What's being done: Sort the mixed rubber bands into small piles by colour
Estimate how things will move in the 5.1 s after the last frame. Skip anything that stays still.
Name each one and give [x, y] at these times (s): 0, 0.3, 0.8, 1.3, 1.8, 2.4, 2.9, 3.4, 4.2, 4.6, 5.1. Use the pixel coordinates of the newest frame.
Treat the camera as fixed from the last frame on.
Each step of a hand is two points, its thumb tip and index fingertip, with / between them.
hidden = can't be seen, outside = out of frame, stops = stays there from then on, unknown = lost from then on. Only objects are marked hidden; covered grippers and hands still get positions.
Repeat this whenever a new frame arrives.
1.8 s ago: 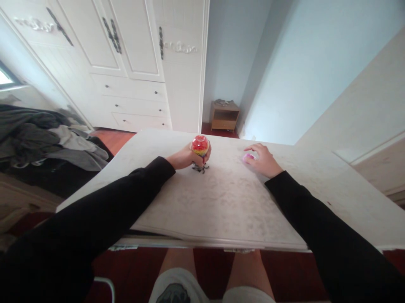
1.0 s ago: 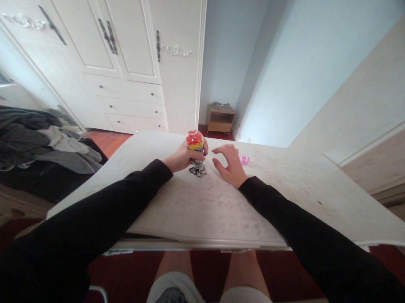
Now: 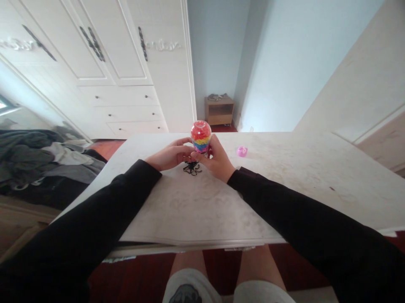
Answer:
clear plastic bottle of rubber bands: [201, 139] [214, 145] [214, 140] [214, 144] [216, 141] [215, 143] [217, 138] stops
left hand: [196, 149]/[199, 146] [196, 146]/[196, 145] [198, 149]/[202, 140] [194, 150]/[194, 148] [197, 151]/[196, 146] [198, 154]/[201, 147] [199, 149]/[197, 128] [198, 150]/[196, 142] [201, 154]/[200, 143] [202, 154]/[196, 147] [201, 153]/[197, 145]
right hand: [190, 152]/[199, 147] [190, 154]/[202, 152] [194, 148]/[202, 149] [203, 142]/[205, 145] [206, 137]/[209, 144] [208, 135]/[211, 145] [209, 134]/[211, 139] [208, 135]/[210, 141] stops

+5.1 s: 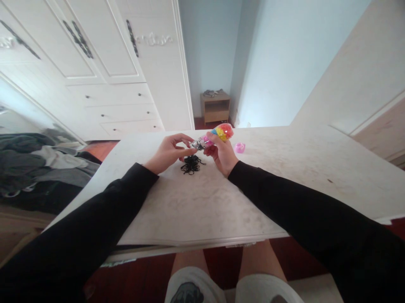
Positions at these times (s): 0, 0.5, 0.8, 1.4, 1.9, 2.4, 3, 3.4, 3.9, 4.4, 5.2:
left hand: [198, 151]/[194, 143] [198, 148]/[200, 134] [198, 148]/[193, 141] [196, 145]/[193, 126] [199, 150]/[198, 137] [200, 152]/[193, 142] [189, 158]/[192, 144] [192, 154]/[191, 141] [202, 155]/[203, 130] [201, 152]/[192, 141] [199, 150]/[199, 132]

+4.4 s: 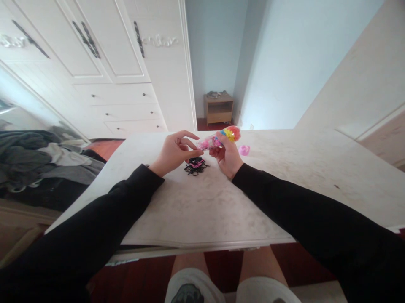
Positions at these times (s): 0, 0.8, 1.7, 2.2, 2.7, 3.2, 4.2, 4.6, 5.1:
left hand: [206, 154]/[198, 142] [204, 152]/[204, 133] [203, 148]/[198, 127] [203, 153]/[206, 129] [206, 151]/[199, 137] [204, 151]/[200, 131] [203, 149]/[196, 136] [202, 148]/[194, 126] [199, 148]/[203, 133]

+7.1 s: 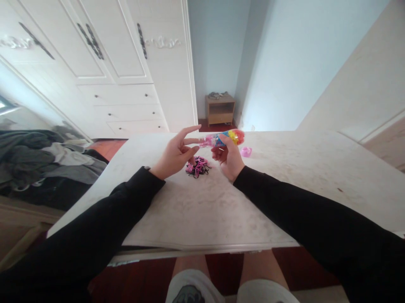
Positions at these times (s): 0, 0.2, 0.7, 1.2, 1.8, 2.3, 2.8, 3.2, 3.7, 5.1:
clear plastic bottle of rubber bands: [225, 139] [224, 138] [227, 137] [225, 138] [219, 142] [223, 139] [220, 140] [220, 141] [222, 139] [205, 143]
clump of pink rubber bands: [206, 142] [205, 142] [200, 147] [207, 160] hidden hidden hidden hidden hidden hidden
left hand: [200, 149]/[200, 128] [200, 151]/[202, 135] [197, 154]/[198, 143] [201, 153]/[205, 146] [205, 156]/[211, 151] [203, 153]/[206, 145] [204, 155]/[211, 150] [203, 155]/[202, 150] [202, 156]/[197, 154] [192, 156]/[196, 139]
right hand: [219, 129]/[219, 141] [218, 130]/[218, 142] [222, 127]/[222, 142] [220, 129]/[220, 141] [214, 134]/[214, 144] [218, 131]/[217, 142] [214, 134]/[215, 146] [215, 135]/[216, 145] [215, 136]/[216, 143] [194, 158]/[200, 147]

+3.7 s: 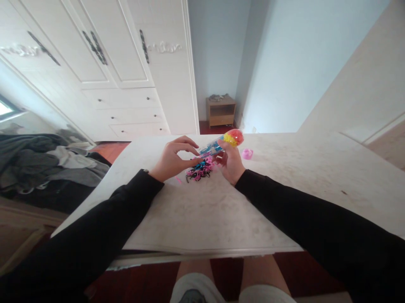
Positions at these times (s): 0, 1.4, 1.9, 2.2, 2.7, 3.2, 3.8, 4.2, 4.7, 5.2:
clear plastic bottle of rubber bands: [223, 142] [207, 146] [207, 146] [204, 149] [210, 144] [223, 140] [219, 144] [222, 141] [216, 145] [220, 144]
left hand: [204, 159]/[199, 158] [194, 160]/[198, 143] [196, 160]/[200, 148] [197, 159]/[200, 148] [196, 159]/[199, 149] [200, 153]/[204, 148] [205, 158]/[206, 154] [204, 156]/[201, 153] [208, 167]/[218, 152] [206, 159]/[205, 157]
right hand: [216, 139]/[217, 146] [196, 161]/[202, 151] [199, 157]/[203, 149] [199, 159]/[204, 151] [202, 153]/[207, 146] [216, 138]/[219, 140] [211, 144]/[214, 146] [215, 139]/[220, 143] [207, 148]/[211, 147] [213, 142]/[218, 146]

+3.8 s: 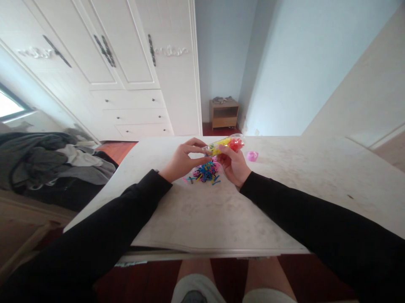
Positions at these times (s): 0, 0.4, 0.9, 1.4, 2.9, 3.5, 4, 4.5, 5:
left hand: [212, 159]/[212, 155] [210, 157]/[207, 154] [215, 168]/[224, 153] [212, 160]/[212, 159] [209, 158]/[211, 153] [211, 163]/[221, 154] [210, 161]/[211, 156] [212, 171]/[223, 150] [210, 160]/[213, 155]
right hand: [218, 146]/[221, 148] [222, 141]/[226, 145] [214, 150]/[218, 148] [220, 144]/[224, 147] [224, 140]/[227, 146] [217, 146]/[221, 150] [223, 141]/[226, 147] [216, 147]/[221, 156] [220, 142]/[226, 154]

